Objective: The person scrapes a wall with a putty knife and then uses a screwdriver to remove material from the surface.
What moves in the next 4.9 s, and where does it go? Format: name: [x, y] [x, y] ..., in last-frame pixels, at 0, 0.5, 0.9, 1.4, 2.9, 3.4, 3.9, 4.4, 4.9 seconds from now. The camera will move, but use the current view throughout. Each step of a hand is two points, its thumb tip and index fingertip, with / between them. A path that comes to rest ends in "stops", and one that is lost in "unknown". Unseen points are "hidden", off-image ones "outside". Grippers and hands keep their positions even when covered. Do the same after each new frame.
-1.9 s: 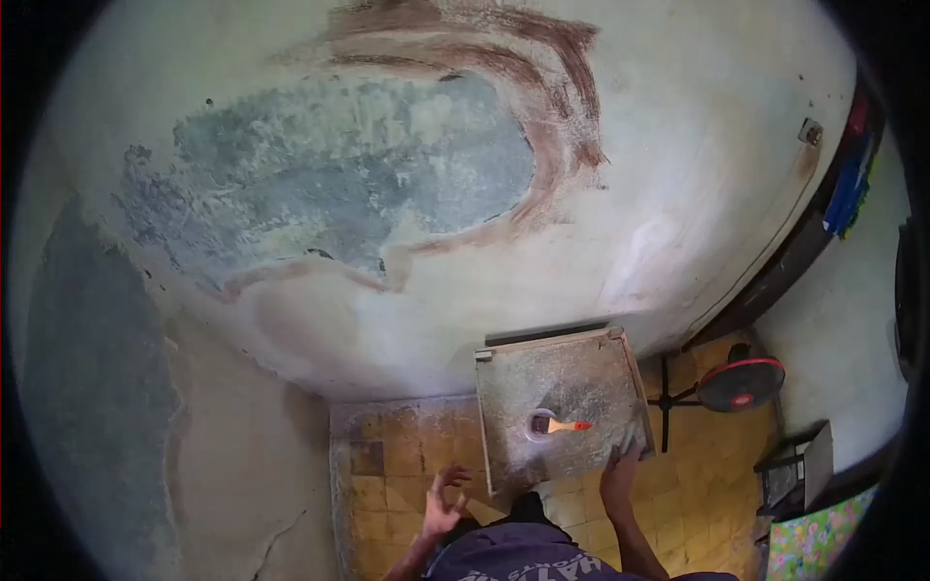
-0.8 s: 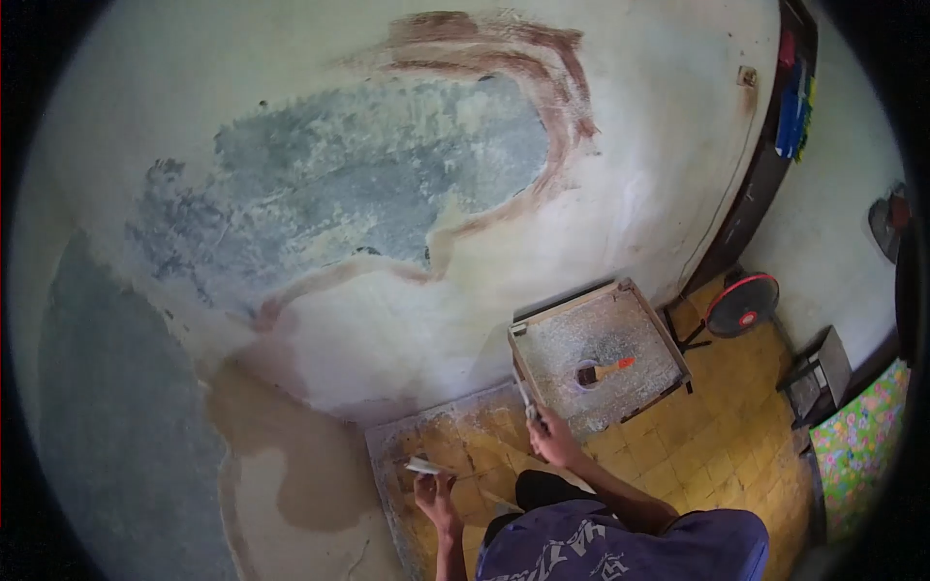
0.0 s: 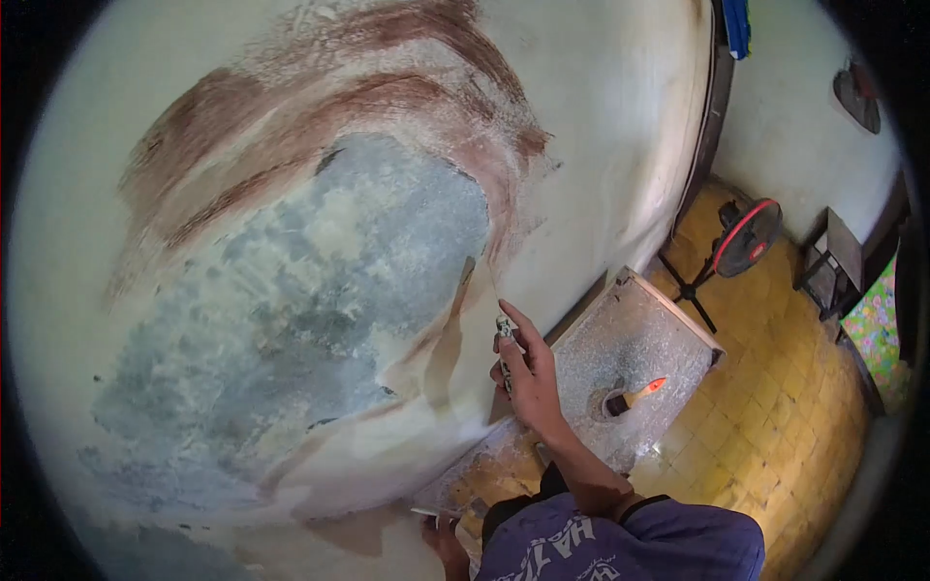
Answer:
narrow putty knife with paint-spattered handle: [501, 317] [497, 278] [479, 288] [489, 283] [487, 289] [485, 288] [500, 271] [511, 261] [494, 281]
wide metal scraper: [432, 513] [416, 479] [409, 474] [421, 465] [434, 467] [436, 468] [434, 462] [440, 456] [442, 453]
left hand: [445, 515]/[436, 509] [429, 488]/[423, 478] [417, 481]/[413, 473] [428, 474]/[427, 466] [443, 477]/[439, 469] [442, 475]/[438, 467] [440, 470]/[438, 461] [446, 465]/[443, 455] [448, 461]/[444, 451]
right hand: [503, 342]/[502, 307] [495, 299]/[495, 273] [481, 308]/[488, 276] [492, 308]/[488, 283] [488, 312]/[493, 278] [489, 310]/[493, 281] [501, 295]/[506, 266] [512, 282]/[515, 258] [493, 303]/[497, 272]

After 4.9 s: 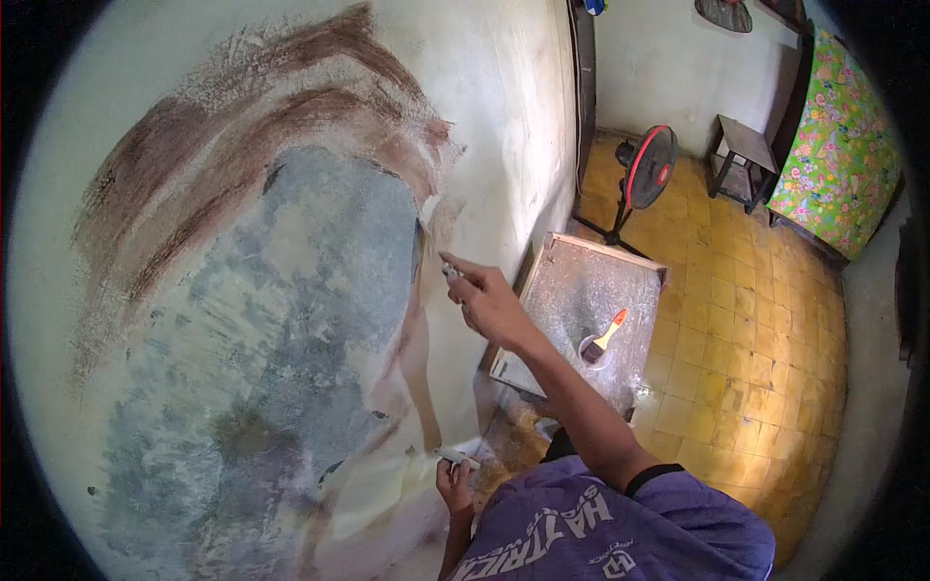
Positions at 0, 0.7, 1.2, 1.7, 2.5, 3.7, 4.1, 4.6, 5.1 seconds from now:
narrow putty knife with paint-spattered handle: [443, 261] [432, 270] [441, 253] [436, 272] [439, 259] [465, 285] [434, 325] [440, 318] [454, 275]
wide metal scraper: [455, 458] [455, 463] [450, 488] [450, 504] [484, 482] [465, 511] [475, 524] [478, 521] [484, 527]
left hand: [465, 461]/[456, 455] [465, 468]/[458, 461] [461, 494]/[452, 487] [460, 507]/[454, 501] [497, 485]/[490, 485] [484, 507]/[468, 509] [490, 517]/[477, 520] stops
right hand: [450, 279]/[442, 254] [446, 282]/[441, 257] [445, 276]/[441, 251] [441, 290]/[437, 261] [445, 281]/[439, 252] [456, 308]/[469, 293] [435, 344]/[431, 344] [430, 351]/[441, 337] [439, 306]/[460, 301]

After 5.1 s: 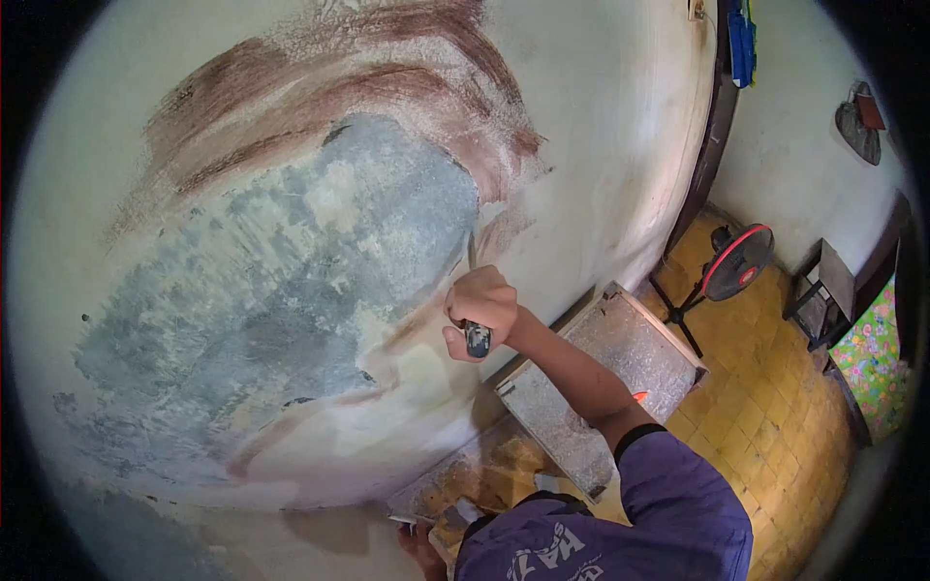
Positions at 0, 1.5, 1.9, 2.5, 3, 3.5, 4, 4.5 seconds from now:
narrow putty knife with paint-spattered handle: [474, 288] [510, 299] [473, 299] [475, 273] [479, 275] [480, 278] [484, 286] [492, 274]
wide metal scraper: [407, 520] [419, 519] [403, 503] [375, 482] [377, 474] [391, 467] [425, 449] [417, 455]
left hand: [422, 520]/[408, 515] [432, 521]/[422, 518] [416, 507]/[406, 498] [385, 494]/[382, 486] [382, 488]/[381, 480] [396, 479]/[394, 468] [433, 463]/[430, 453] [422, 466]/[420, 457]
right hand: [447, 310]/[468, 314] [555, 309]/[544, 314] [483, 326]/[496, 318] [478, 282]/[488, 281] [481, 283]/[485, 288] [483, 293]/[486, 302] [494, 297]/[497, 289] [496, 285]/[500, 284]

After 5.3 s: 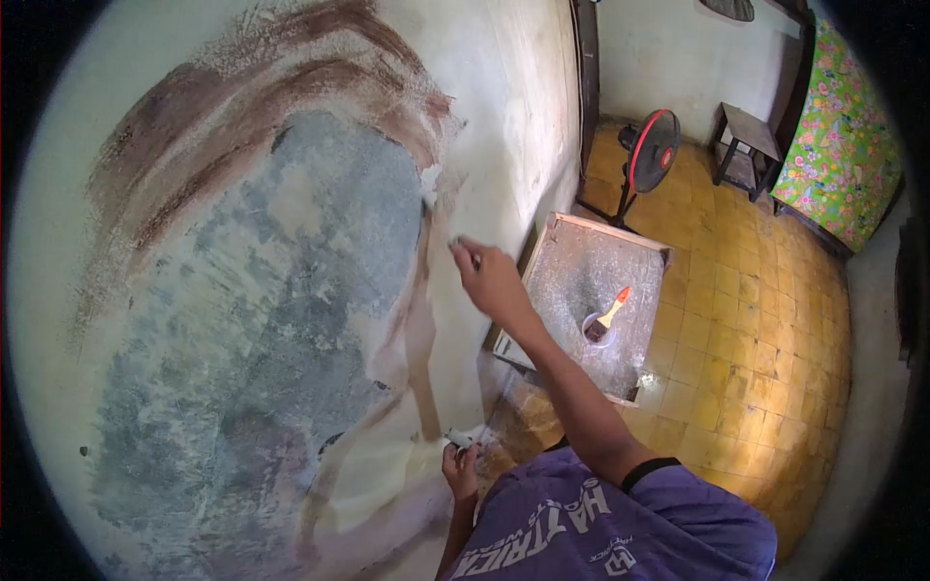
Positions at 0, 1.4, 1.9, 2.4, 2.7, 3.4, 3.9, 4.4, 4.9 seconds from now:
narrow putty knife with paint-spattered handle: [450, 240] [457, 217] [465, 208] [445, 223] [443, 225] [445, 210] [460, 183] [452, 218] [459, 186]
right hand: [454, 247]/[460, 242] [467, 223]/[466, 228] [470, 211]/[469, 215] [452, 232]/[457, 226] [455, 227]/[457, 221] [456, 211]/[460, 203] [464, 194]/[468, 192] [459, 213]/[463, 209] [463, 194]/[474, 194]

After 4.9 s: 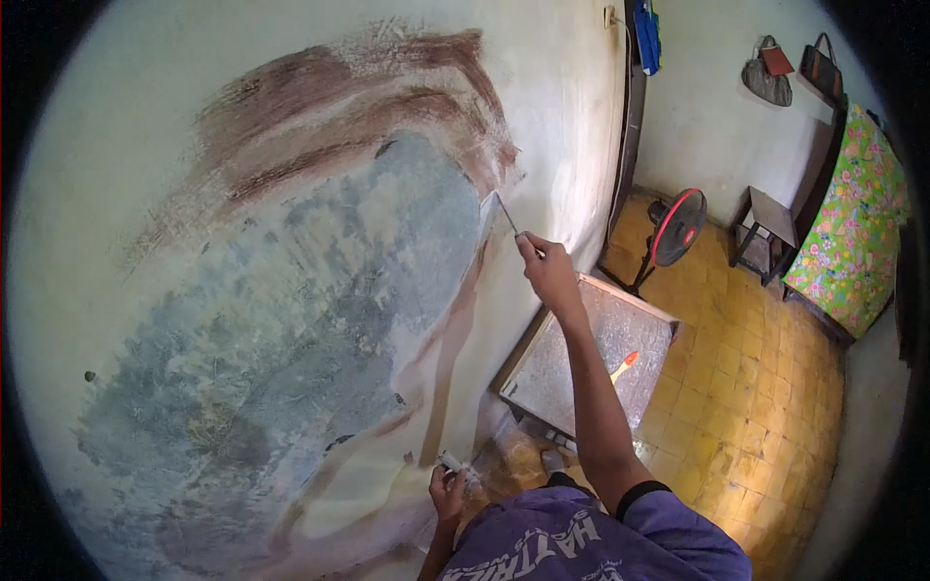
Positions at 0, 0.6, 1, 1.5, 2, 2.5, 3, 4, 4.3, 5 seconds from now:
narrow putty knife with paint-spattered handle: [516, 231] [498, 269] [499, 262] [495, 264] [499, 265] [496, 268] [496, 274] [496, 265] [502, 250] [495, 260]
wide metal scraper: [452, 463] [439, 468] [439, 474] [436, 477] [441, 476] stops
left hand: [463, 473]/[454, 464] [453, 476]/[444, 469] [453, 482]/[444, 474] [447, 485]/[440, 478] [453, 485]/[445, 475] [455, 486]/[448, 477] stops
right hand: [520, 240]/[526, 242] [497, 288]/[506, 275] [499, 282]/[503, 262] [499, 273]/[506, 267] [498, 277]/[503, 280] [500, 272]/[504, 277] [495, 281]/[502, 285] [494, 279]/[501, 285] [503, 258]/[509, 264] [497, 266]/[509, 272]

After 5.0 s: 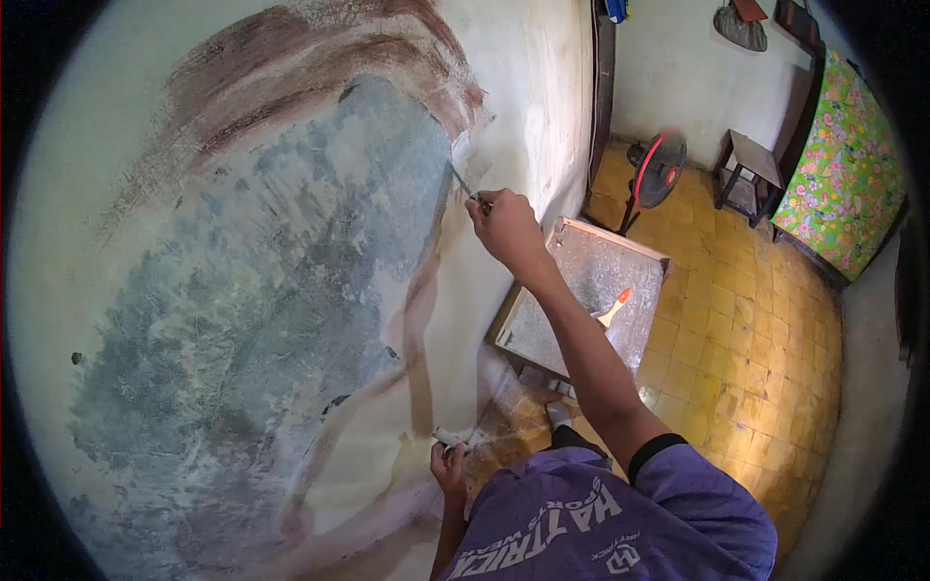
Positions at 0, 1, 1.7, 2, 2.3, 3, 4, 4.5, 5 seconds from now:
narrow putty knife with paint-spattered handle: [471, 196] [502, 194] [498, 184] [484, 173] [472, 154] [470, 154] [514, 131] [499, 183] [499, 177]
left hand: [460, 446]/[452, 439] [470, 441]/[460, 434] [478, 441]/[466, 442] [474, 445]/[462, 445] stops
right hand: [473, 201]/[486, 207] [513, 216]/[514, 200] [492, 210]/[498, 191] [497, 231]/[493, 200] [499, 211]/[490, 196] [482, 206]/[485, 198] [556, 137]/[546, 133] [524, 213]/[524, 198] [512, 195]/[510, 175]

